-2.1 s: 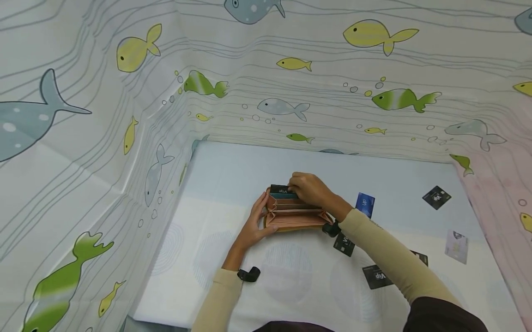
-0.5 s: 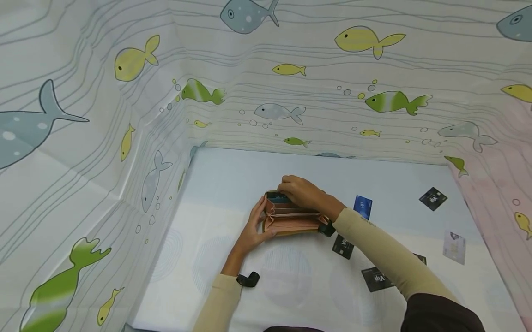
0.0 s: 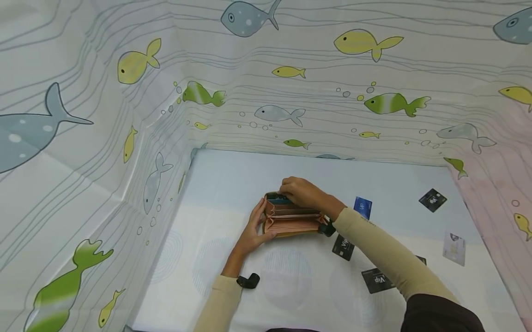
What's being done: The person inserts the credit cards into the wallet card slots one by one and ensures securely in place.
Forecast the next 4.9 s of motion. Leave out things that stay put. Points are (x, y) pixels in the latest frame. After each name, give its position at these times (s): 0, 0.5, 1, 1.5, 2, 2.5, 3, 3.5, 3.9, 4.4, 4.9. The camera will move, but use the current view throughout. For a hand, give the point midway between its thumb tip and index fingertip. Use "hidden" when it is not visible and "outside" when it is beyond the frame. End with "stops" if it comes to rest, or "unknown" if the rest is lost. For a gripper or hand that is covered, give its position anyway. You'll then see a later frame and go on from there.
right hand: (275, 194) (276, 195) (275, 196) (272, 198) (273, 198) (280, 196) (309, 187) (334, 191) (351, 199) (356, 209) (357, 212)

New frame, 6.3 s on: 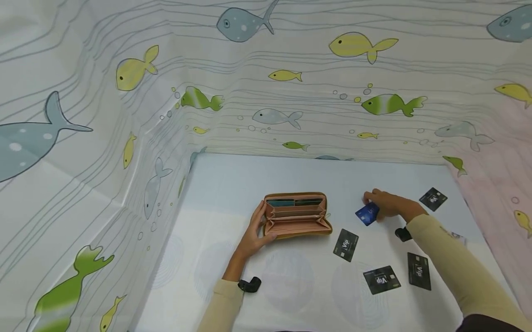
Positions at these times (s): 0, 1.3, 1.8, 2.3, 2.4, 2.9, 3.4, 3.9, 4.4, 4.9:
blue credit card: (368, 213) (357, 198) (340, 190) (325, 189) (322, 189) (312, 191) (310, 193) stops
right hand: (369, 214) (364, 200) (347, 189) (329, 187) (326, 187) (314, 188) (311, 190) stops

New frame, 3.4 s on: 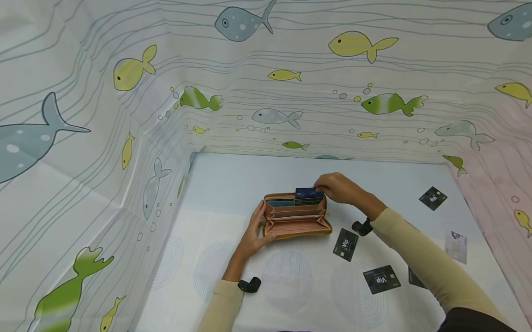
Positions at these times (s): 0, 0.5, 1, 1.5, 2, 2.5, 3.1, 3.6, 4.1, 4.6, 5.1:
right hand: (311, 190) (310, 189) (310, 189) (308, 190) (309, 192) (309, 193) (310, 195) (311, 201) (310, 199) (310, 198) (344, 191)

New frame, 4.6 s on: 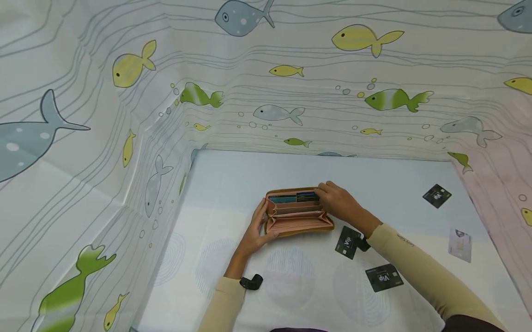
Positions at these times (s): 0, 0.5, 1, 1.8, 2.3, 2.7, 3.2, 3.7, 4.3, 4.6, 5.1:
black VIP card: (437, 196) (437, 196) (437, 196) (437, 196) (437, 196) (441, 196) (440, 194) (436, 193) (430, 191) (420, 196) (409, 191)
right hand: (312, 196) (347, 188) (427, 200) (457, 216) (448, 205) (441, 204) (437, 202) (441, 204) (442, 196) (434, 197) (413, 194)

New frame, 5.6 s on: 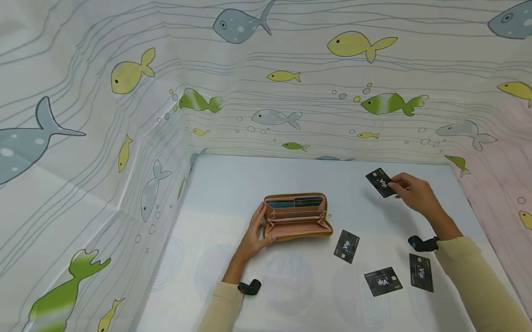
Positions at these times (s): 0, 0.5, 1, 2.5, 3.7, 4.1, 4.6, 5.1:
black VIP card: (382, 183) (351, 184) (317, 188) (281, 195) (281, 196) (280, 198) stops
right hand: (387, 185) (356, 185) (320, 188) (280, 193) (280, 195) (279, 196) stops

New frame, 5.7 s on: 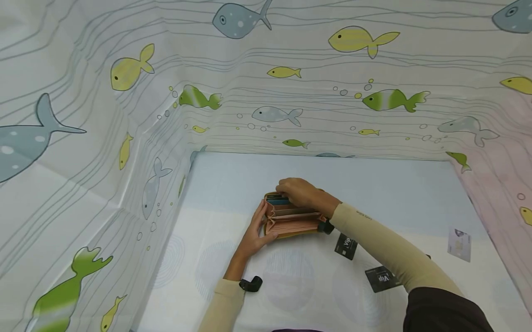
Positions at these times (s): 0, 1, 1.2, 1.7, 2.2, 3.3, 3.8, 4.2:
right hand: (277, 196) (277, 196) (282, 193) (327, 192) (382, 210) (427, 268) (425, 284) (422, 285)

